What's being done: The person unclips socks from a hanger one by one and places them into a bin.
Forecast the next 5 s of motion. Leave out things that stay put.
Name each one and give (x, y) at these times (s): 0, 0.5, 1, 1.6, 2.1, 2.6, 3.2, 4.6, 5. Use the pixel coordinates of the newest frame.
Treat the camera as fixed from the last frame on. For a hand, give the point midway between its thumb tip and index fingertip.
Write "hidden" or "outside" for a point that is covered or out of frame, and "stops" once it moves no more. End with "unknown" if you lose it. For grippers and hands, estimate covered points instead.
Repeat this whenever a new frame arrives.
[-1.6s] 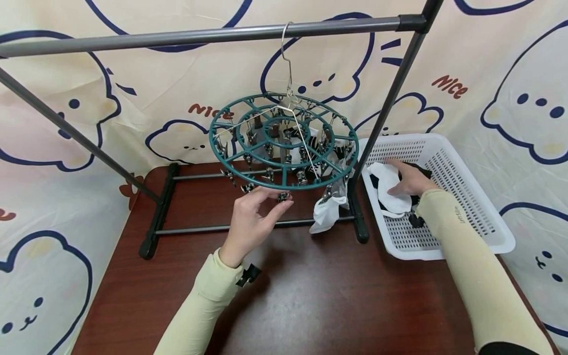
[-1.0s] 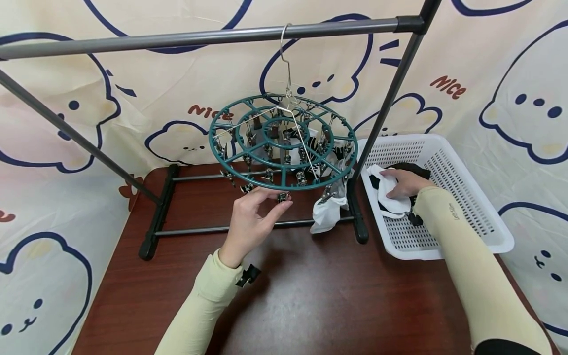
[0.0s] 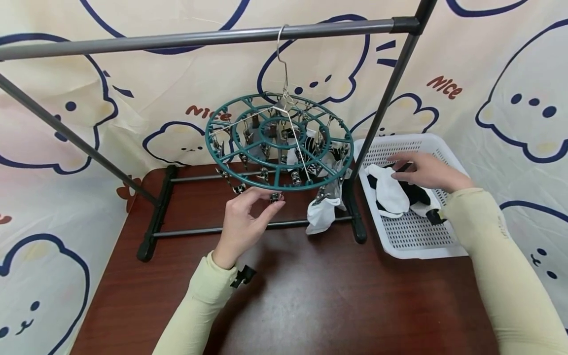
white sock: (321, 214) (321, 214) (321, 214) (304, 224) (298, 226) (294, 233) (296, 238) stops
left hand: (276, 200) (269, 199) (262, 196) (257, 194) (256, 194) (258, 194) (264, 200) (294, 199) (299, 201)
right hand: (384, 169) (357, 198) (332, 209) (314, 213) (296, 223) (287, 229) stops

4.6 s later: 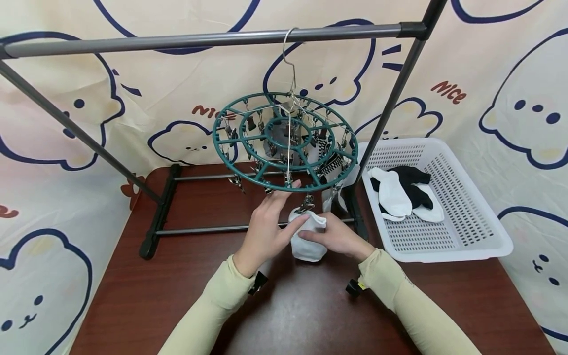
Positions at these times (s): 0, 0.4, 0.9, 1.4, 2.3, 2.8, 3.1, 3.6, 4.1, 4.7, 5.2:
white sock: (308, 238) (306, 239) (306, 239) (305, 240) (307, 243) (310, 244) (322, 240) (349, 224) (376, 209) (420, 190) (428, 183)
right hand: (293, 231) (290, 231) (290, 230) (289, 230) (292, 238) (299, 243) (312, 241) (336, 223) (361, 205) (405, 183) (415, 173)

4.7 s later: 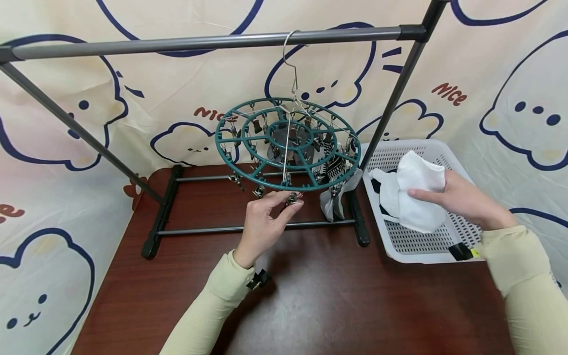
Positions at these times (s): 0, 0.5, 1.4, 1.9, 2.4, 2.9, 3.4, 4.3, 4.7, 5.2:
gray sock: (332, 204) (332, 204) (332, 204) (332, 204) (332, 204) (332, 204) (332, 204) (332, 204) (332, 204) (309, 216)
left hand: (296, 199) (296, 199) (293, 200) (291, 200) (290, 198) (288, 198) (288, 198) (275, 197) (262, 191) (248, 184)
right hand: (406, 184) (416, 174) (411, 178) (414, 174) (410, 172) (409, 186) (409, 189) (381, 184) (325, 209) (298, 204)

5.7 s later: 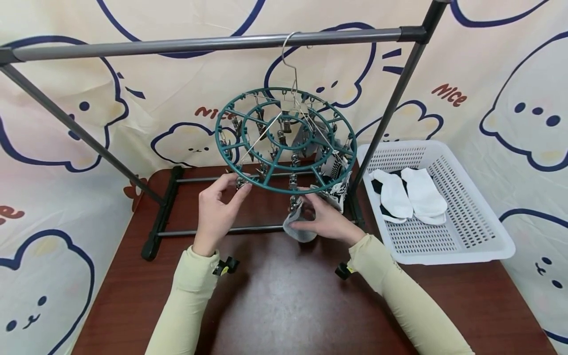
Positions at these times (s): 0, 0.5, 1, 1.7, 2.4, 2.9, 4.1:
gray sock: (299, 225) (297, 231) (301, 233) (302, 236) (303, 238) (303, 238) (329, 227)
left hand: (244, 182) (249, 186) (260, 208) (294, 199) (301, 205) (300, 204) (293, 199)
right hand: (286, 206) (286, 221) (290, 225) (287, 227) (287, 225) (285, 225) (312, 219)

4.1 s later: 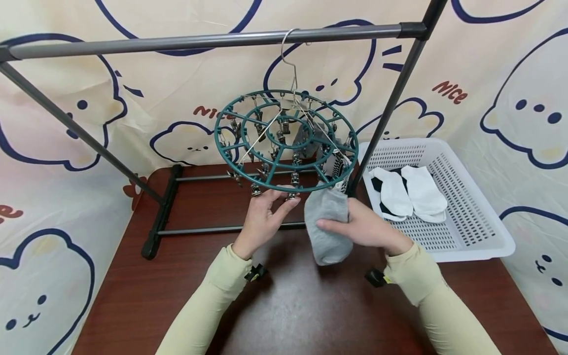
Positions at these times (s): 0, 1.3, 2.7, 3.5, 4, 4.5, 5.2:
gray sock: (328, 227) (393, 156) (398, 165) (401, 171) stops
left hand: (292, 197) (291, 199) (292, 199) (289, 199) (289, 198) (283, 199) (265, 191)
right hand: (311, 217) (394, 139) (407, 159) (423, 167) (419, 179) (423, 166) (365, 187)

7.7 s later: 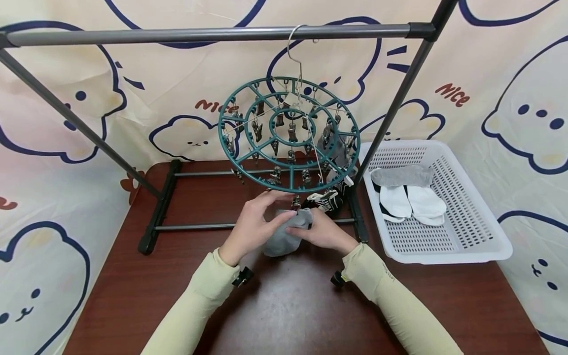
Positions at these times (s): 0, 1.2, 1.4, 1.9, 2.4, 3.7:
gray sock: (286, 235) (288, 240) (287, 242) (289, 245) (295, 243) (405, 171)
right hand: (279, 228) (277, 229) (278, 232) (280, 236) (284, 240) (414, 151)

